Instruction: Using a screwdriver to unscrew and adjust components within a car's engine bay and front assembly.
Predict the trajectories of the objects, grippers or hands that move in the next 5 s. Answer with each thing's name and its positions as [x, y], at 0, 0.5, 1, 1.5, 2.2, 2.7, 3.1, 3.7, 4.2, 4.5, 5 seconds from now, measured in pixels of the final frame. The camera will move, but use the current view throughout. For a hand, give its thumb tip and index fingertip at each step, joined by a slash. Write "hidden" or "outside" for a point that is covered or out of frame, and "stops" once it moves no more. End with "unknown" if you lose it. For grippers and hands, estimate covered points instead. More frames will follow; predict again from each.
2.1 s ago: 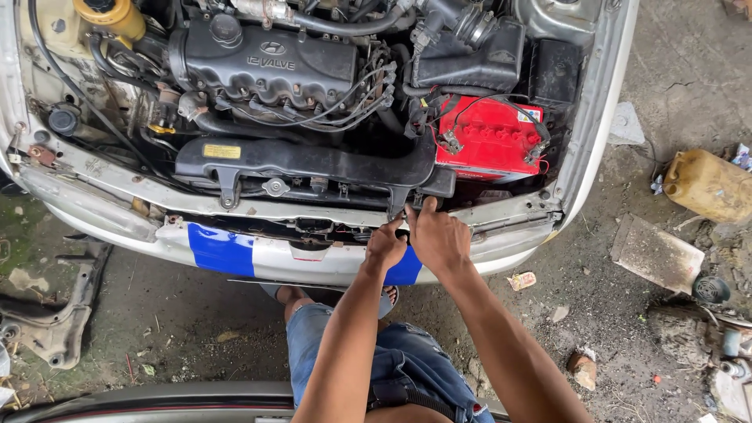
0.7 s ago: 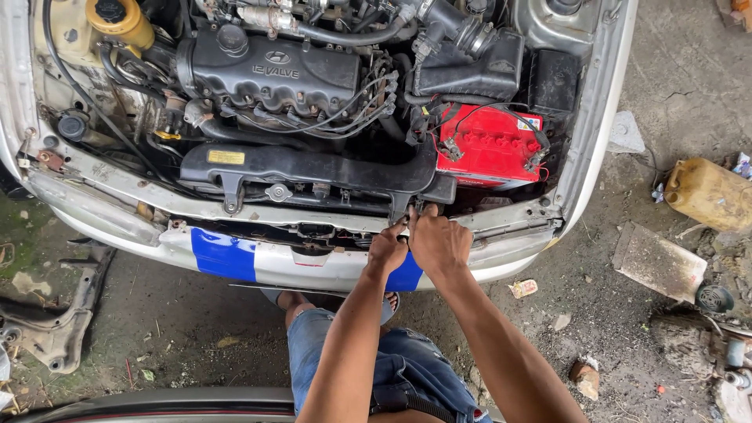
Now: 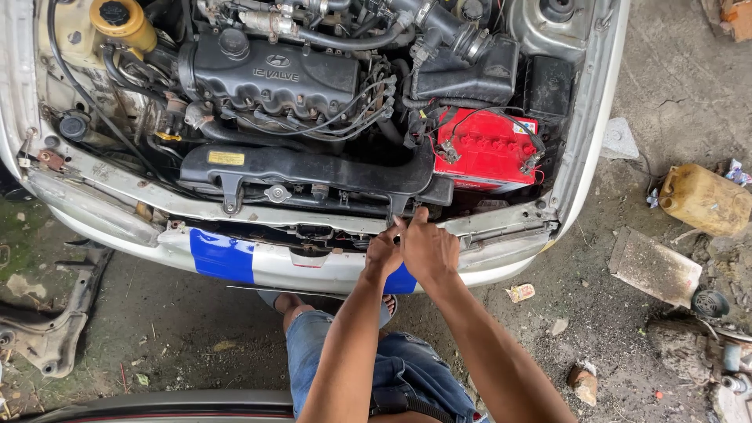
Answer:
green-handled screwdriver: [398, 239] [398, 238] [402, 239] [404, 240] [411, 233] [414, 225] [408, 224] [407, 235] [411, 233] [418, 234] [563, 236]
left hand: [401, 241]/[401, 227] [401, 241]/[403, 228] [404, 247]/[406, 231] [402, 244]/[407, 224] [406, 239]/[407, 220] [404, 236]/[407, 217] [405, 235]/[405, 221] [406, 241]/[405, 223] [406, 246]/[405, 227] [402, 239]/[402, 225] [503, 247]/[497, 227]
right hand: [395, 225]/[419, 225] [399, 222]/[420, 211] [409, 223]/[423, 219] [407, 220]/[431, 216] [414, 217]/[441, 207] [415, 221]/[436, 208] [405, 219]/[425, 214] [410, 221]/[429, 229] [414, 227]/[433, 236] [408, 235]/[426, 233] [568, 235]/[572, 244]

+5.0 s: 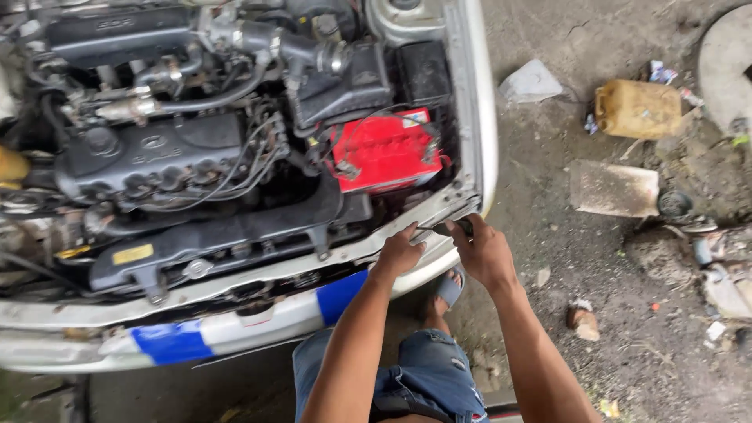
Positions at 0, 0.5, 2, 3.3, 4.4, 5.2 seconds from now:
green-handled screwdriver: [450, 228] [548, 169] [536, 158] [520, 160] [514, 156] [523, 156]
left hand: [423, 244]/[416, 225] [522, 187]/[499, 167] [506, 176]/[485, 170] [476, 185]/[470, 179] [502, 180]/[487, 165] [491, 182]/[477, 174]
right hand: [450, 227]/[462, 231] [548, 176]/[551, 169] [536, 157]/[547, 158] [519, 161]/[531, 164] [519, 155]/[528, 161] [521, 155]/[532, 154]

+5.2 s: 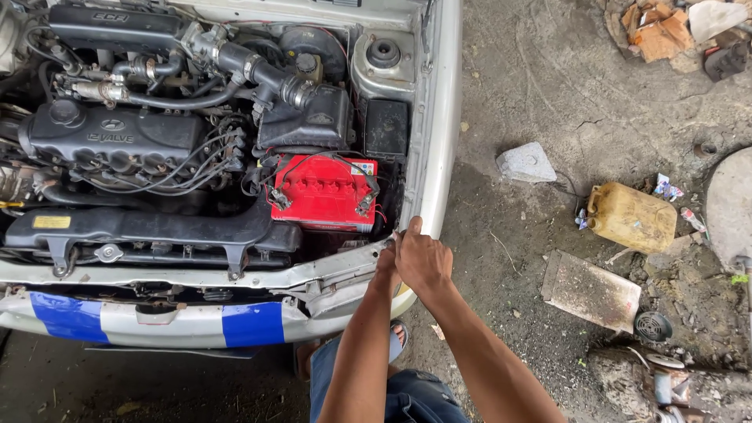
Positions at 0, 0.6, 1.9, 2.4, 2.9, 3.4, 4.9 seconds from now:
green-handled screwdriver: [399, 236] [408, 233] [518, 212] [500, 114] [490, 37] [483, 17] [476, 32]
left hand: [405, 252]/[399, 240] [413, 257]/[412, 237] [472, 219]/[463, 210] [474, 131]/[460, 118] [464, 79]/[449, 68] [464, 72]/[447, 57] [441, 94]/[422, 84]
right hand: [395, 234]/[411, 237] [410, 223]/[426, 237] [515, 220]/[521, 208] [500, 123]/[504, 109] [490, 38]/[488, 31] [484, 20]/[478, 14] [475, 34]/[486, 27]

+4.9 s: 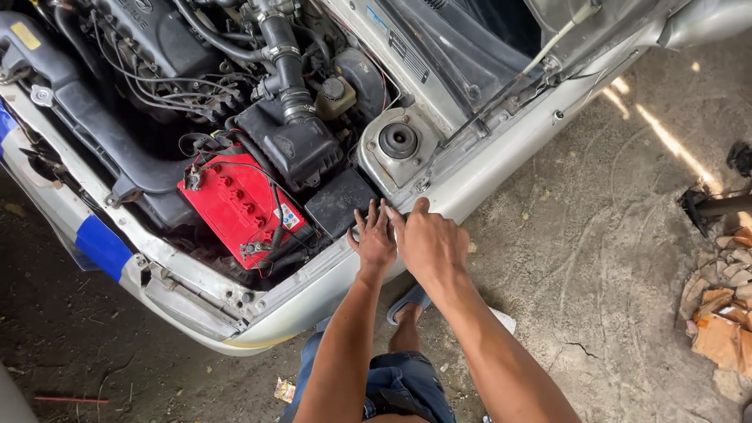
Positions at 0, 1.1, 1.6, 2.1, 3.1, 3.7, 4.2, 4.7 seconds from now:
green-handled screwdriver: [399, 219] [411, 218] [408, 225] [405, 226] [428, 213] [614, 95] [597, 86] [595, 70]
left hand: [391, 225]/[383, 201] [391, 225]/[383, 198] [390, 225]/[385, 198] [393, 223]/[382, 197] [395, 231]/[385, 196] [532, 117]/[527, 94] [530, 117]/[522, 96] [526, 114]/[523, 92]
right hand: [391, 220]/[418, 221] [408, 220]/[432, 220] [398, 227]/[425, 225] [394, 241]/[416, 224] [414, 223]/[434, 210] [618, 97]/[622, 94] [599, 76]/[612, 84] [592, 63]/[597, 78]

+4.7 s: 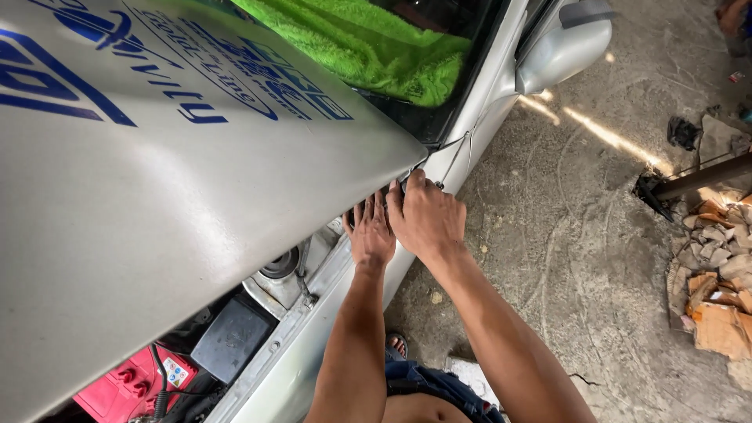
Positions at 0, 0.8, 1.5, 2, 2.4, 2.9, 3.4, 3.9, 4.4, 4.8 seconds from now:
green-handled screwdriver: [402, 190] [401, 197] [398, 202] [403, 206] [397, 208] [409, 208] [400, 212] [411, 208] [413, 215] [391, 287]
left hand: [386, 213]/[378, 189] [389, 213]/[379, 194] [388, 212]/[377, 195] [388, 214]/[378, 194] [388, 213]/[376, 195] [391, 212]/[377, 194] [392, 212]/[377, 195] [392, 209]/[381, 195] [391, 207]/[384, 193] [398, 252]/[392, 230]
right hand: [392, 187]/[411, 194] [393, 196]/[416, 203] [396, 201]/[426, 203] [393, 209]/[418, 196] [385, 213]/[416, 206] [402, 214]/[422, 198] [394, 223]/[413, 207] [403, 205]/[432, 208] [403, 214]/[430, 205] [369, 287]/[399, 282]

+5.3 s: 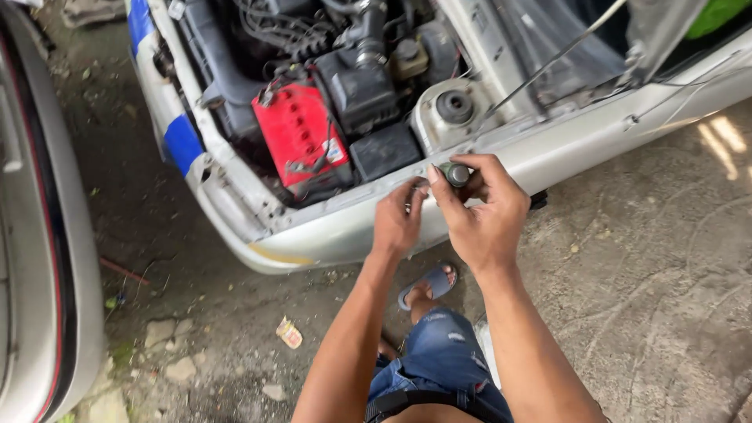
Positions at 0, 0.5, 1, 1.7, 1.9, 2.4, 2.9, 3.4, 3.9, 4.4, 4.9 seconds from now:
green-handled screwdriver: [452, 175] [268, 162] [252, 80] [95, 61] [84, 65] outside outside [334, 76] [344, 87] [348, 96] [349, 83]
left hand: [424, 188]/[423, 175] [264, 148]/[257, 138] [257, 80]/[254, 68] [141, 58]/[145, 25] [134, 52]/[141, 16] [240, 56]/[252, 33] [317, 51]/[336, 38] [367, 92]/[382, 99] [377, 102]/[372, 102] [383, 97]/[384, 102] [382, 99]/[384, 103]
right hand: [433, 168]/[451, 160] [275, 170]/[286, 154] [254, 92]/[272, 91] [78, 76]/[105, 79] [58, 84]/[87, 92] [115, 11]/[122, 3] outside/[258, 8] [324, 78]/[307, 78] [339, 88]/[336, 89] [344, 92]/[329, 96] [348, 88]/[327, 83]

